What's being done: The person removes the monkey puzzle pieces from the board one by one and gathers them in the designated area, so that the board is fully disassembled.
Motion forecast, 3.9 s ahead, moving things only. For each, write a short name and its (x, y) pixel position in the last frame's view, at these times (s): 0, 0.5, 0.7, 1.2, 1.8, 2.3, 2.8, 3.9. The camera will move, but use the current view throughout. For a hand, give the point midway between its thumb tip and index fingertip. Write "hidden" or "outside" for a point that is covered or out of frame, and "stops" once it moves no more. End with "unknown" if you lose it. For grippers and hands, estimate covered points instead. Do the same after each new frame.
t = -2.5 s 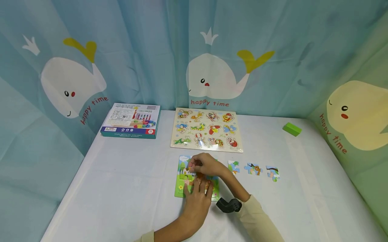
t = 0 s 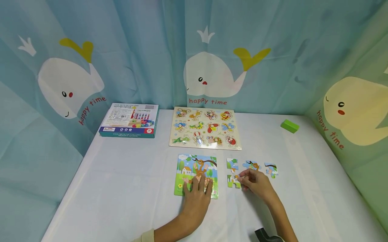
right hand: (246, 179) (246, 179) (246, 179) (247, 180) (244, 182) (243, 183) (242, 183) (236, 171)

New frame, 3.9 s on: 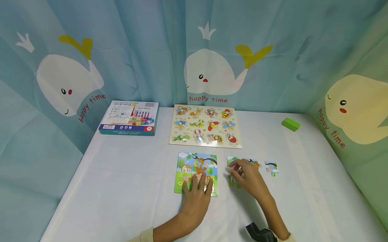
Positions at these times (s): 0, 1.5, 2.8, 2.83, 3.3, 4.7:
monkey body puzzle piece: (198, 171) (197, 171) (198, 171) (198, 171) (203, 163) (240, 169)
right hand: (236, 170) (203, 163) (204, 163) (205, 163) (210, 153) (250, 162)

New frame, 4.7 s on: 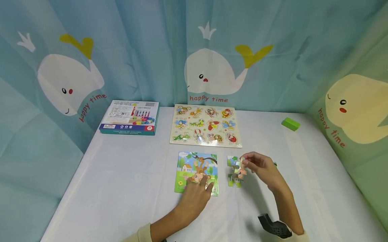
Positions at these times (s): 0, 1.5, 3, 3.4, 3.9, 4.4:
monkey body puzzle piece: (240, 169) (255, 181) stops
right hand: (250, 161) (265, 177) (265, 176) (252, 166) (216, 167) (212, 169)

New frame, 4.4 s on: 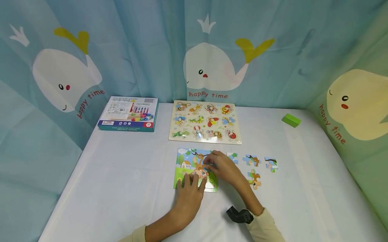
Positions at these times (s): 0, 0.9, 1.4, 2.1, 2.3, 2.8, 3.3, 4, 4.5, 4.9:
monkey eye and tree puzzle piece: (211, 171) (210, 171) (209, 170) (208, 169) (208, 169) (208, 168) (213, 163) (265, 170) (274, 180) (274, 181)
right hand: (212, 166) (210, 166) (213, 166) (218, 168) (218, 169) (221, 165) (226, 158) (277, 165) (288, 177) (287, 177)

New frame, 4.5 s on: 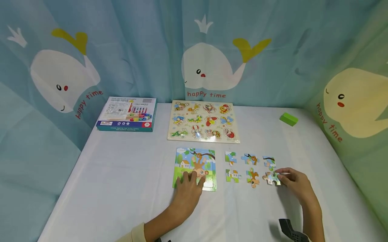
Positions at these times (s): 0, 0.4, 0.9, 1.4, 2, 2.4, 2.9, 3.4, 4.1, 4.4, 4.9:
right hand: (286, 175) (285, 175) (286, 176) (287, 176) (286, 174) (255, 154) (203, 159) (192, 164) (191, 166) stops

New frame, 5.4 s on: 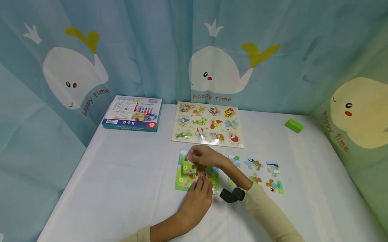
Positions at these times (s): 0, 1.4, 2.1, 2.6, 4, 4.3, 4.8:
green flower puzzle piece: (189, 167) (239, 201) (237, 201) stops
right hand: (197, 159) (248, 196) (247, 196) (247, 196) (245, 197) (245, 197) (247, 191)

